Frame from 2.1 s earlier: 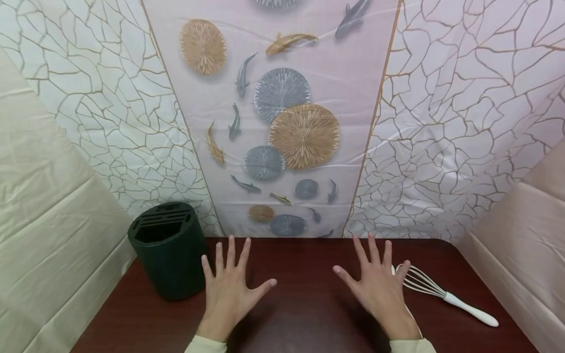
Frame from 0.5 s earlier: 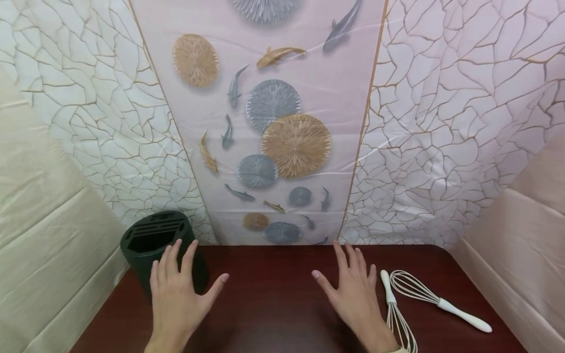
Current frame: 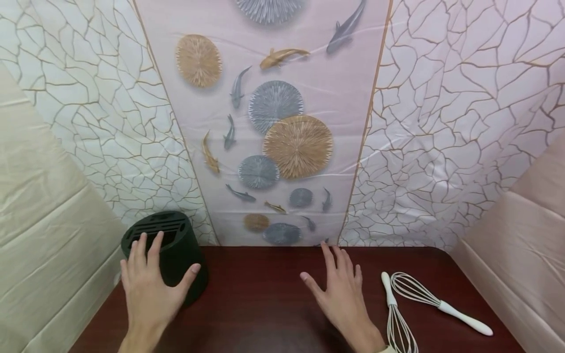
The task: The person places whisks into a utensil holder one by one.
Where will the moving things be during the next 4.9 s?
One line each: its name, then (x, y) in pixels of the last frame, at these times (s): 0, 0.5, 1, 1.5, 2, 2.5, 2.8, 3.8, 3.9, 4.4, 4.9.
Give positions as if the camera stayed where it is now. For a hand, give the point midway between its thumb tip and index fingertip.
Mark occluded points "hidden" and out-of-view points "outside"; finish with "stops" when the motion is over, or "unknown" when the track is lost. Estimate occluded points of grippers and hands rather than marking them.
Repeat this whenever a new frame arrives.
dark green utensil holder: (170, 258) (170, 258) (170, 258) (170, 258) (165, 265) (167, 268) (166, 272) (174, 271) (174, 270) (178, 272) (186, 274)
left hand: (187, 247) (151, 235) (143, 224) (136, 227) (134, 231) (135, 233) (136, 236) (146, 238) (147, 238) (152, 238) (162, 235)
right hand: (317, 255) (300, 258) (284, 255) (263, 262) (243, 261) (224, 255) (213, 255) (189, 243) (189, 241) (193, 242) (200, 241)

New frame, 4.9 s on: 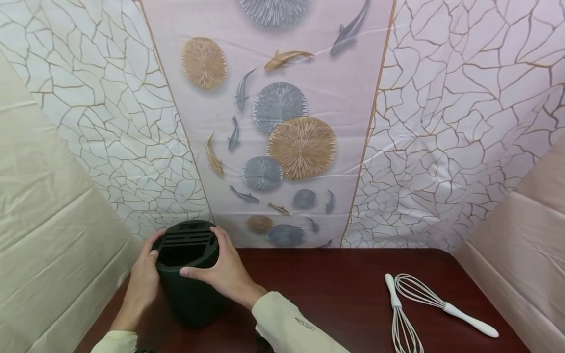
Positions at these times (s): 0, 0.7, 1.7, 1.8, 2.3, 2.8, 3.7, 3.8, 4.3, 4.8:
dark green utensil holder: (192, 273) (207, 272) (227, 272) (231, 272) (243, 273) (259, 273) (280, 272) (283, 272) (294, 271) (304, 269)
left hand: (166, 236) (182, 235) (204, 234) (206, 235) (219, 235) (236, 237) (261, 238) (263, 239) (276, 237) (289, 236)
right hand: (204, 242) (219, 242) (244, 239) (246, 239) (260, 239) (276, 241) (301, 241) (304, 241) (316, 241) (325, 239)

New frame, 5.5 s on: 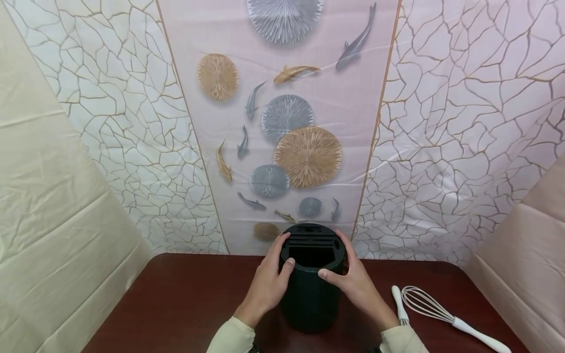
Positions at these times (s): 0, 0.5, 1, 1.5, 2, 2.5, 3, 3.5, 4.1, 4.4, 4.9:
white whisk: (403, 320) (403, 320) (403, 320) (403, 320) (403, 320) (403, 320) (403, 320) (390, 308) (386, 301) (387, 299) (381, 299)
right hand: (333, 246) (335, 247) (336, 248) (341, 247) (377, 247) (404, 270) (406, 306) (399, 325) (384, 313) (381, 303) (374, 298)

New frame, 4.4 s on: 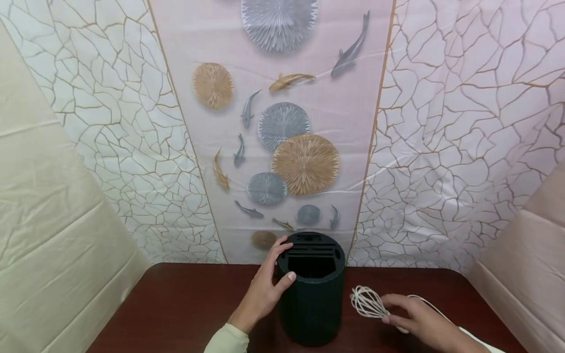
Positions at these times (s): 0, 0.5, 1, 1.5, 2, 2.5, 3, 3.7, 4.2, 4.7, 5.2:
white whisk: (385, 314) (378, 313) (370, 315) (363, 317) (359, 313) (364, 292) (368, 269) (358, 246) (347, 231) (326, 229) (304, 248)
right hand: (382, 313) (375, 307) (372, 313) (367, 312) (363, 308) (367, 284) (371, 261) (363, 234) (355, 219) (334, 219) (312, 239)

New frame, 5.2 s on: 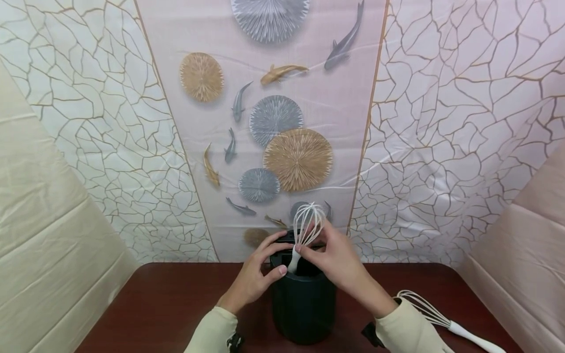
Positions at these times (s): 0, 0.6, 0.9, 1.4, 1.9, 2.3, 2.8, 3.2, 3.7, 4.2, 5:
white whisk: (298, 246) (291, 254) (289, 259) (291, 262) (292, 264) (293, 264) (298, 264) stops
right hand: (306, 236) (295, 237) (291, 242) (292, 248) (293, 247) (298, 247) (305, 244) (321, 241) (352, 241) (392, 247) (432, 289)

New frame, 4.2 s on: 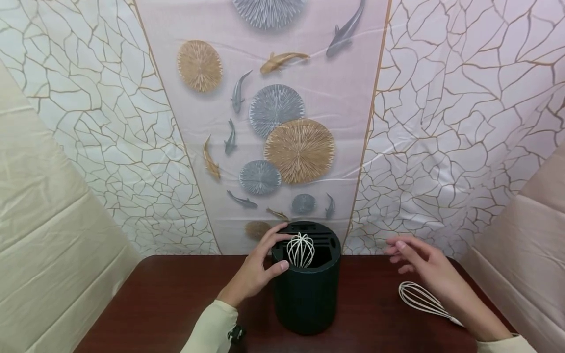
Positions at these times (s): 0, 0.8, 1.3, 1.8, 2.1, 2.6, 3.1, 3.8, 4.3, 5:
white whisk: (449, 316) (449, 316) (444, 309) (426, 313) (416, 315) (408, 314) (402, 312) (397, 299) (394, 293) (388, 273)
right hand: (395, 240) (435, 282) (443, 305) unknown

